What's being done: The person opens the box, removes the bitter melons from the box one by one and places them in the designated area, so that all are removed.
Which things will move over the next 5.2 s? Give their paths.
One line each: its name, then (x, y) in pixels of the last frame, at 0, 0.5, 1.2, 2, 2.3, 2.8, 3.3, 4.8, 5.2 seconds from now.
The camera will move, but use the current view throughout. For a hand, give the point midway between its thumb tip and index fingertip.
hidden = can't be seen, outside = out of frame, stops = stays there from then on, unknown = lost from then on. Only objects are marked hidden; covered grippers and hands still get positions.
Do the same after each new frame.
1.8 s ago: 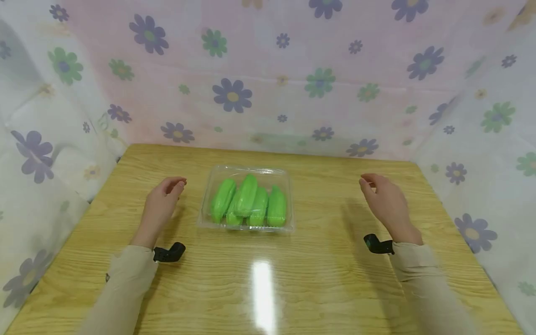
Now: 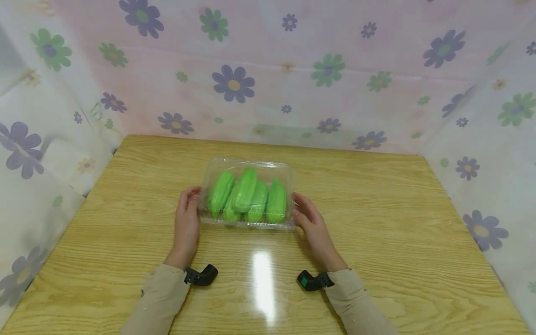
left hand: (201, 191) (199, 190) (199, 189) (199, 189) (199, 189) (200, 188) (201, 187) (211, 194) (213, 195)
right hand: (299, 202) (292, 208) (287, 216) (287, 220) (289, 222) (291, 222) (295, 213) (296, 212) (299, 216)

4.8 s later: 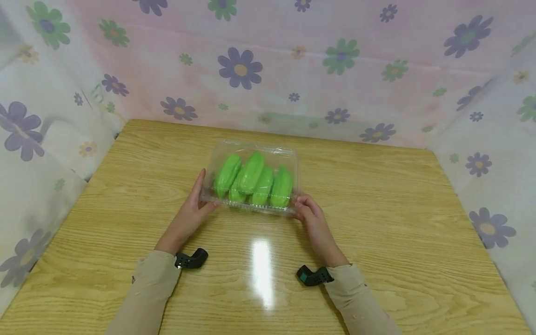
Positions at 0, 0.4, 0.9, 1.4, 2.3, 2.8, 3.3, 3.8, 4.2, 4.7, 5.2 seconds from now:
clear plastic clamshell box: (252, 179) (254, 180) (253, 180) (257, 181) (255, 180) (256, 182) (254, 183) (253, 185) (252, 190) (250, 195) (252, 203)
right hand: (301, 205) (304, 209) (303, 209) (306, 210) (303, 210) (306, 209) (303, 202) (308, 192) (311, 192) (304, 199) (306, 200)

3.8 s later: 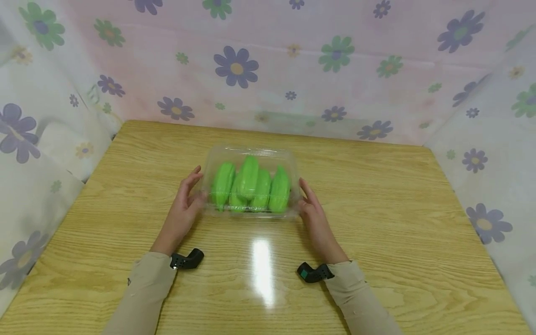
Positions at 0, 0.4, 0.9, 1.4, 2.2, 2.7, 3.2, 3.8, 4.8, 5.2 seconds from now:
clear plastic clamshell box: (250, 184) (249, 189) (247, 194) (250, 202) (248, 210) stops
right hand: (305, 191) (308, 190) (301, 197) (303, 198) (298, 198) (299, 198) (300, 194) (303, 191) (297, 199) (295, 194)

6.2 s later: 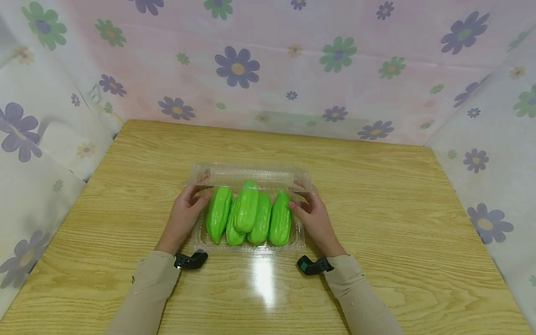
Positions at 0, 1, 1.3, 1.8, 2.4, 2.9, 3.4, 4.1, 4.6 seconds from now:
right hand: (297, 192) (303, 186) (309, 179) (307, 164) (307, 158) (308, 153) (306, 149) (302, 152) (300, 156)

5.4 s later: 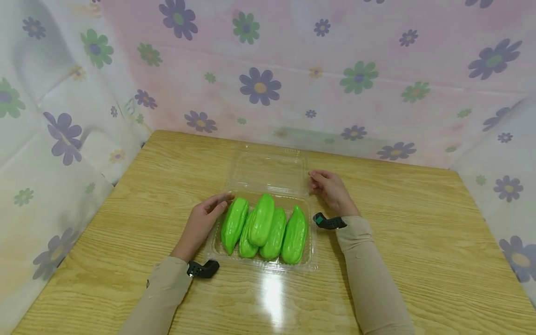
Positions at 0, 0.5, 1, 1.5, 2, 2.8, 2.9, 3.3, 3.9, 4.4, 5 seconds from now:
green bitter melon: (261, 220) (261, 220) (261, 220) (261, 220) (261, 220) (260, 219) (260, 219) (259, 220) (267, 214) (283, 208) (315, 195)
right hand: (316, 173) (320, 171) (341, 176) (338, 190) (309, 197) (269, 203) (266, 204) (259, 212) (270, 205) (289, 193) (322, 182)

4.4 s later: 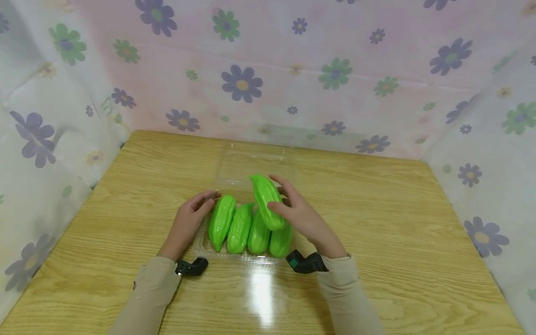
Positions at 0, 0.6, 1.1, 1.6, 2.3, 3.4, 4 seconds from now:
green bitter melon: (269, 202) (298, 189) (322, 184) (331, 189) (352, 197) (356, 196) (356, 196)
right hand: (273, 188) (305, 175) (331, 171) (340, 178) (362, 186) (377, 184) (382, 180)

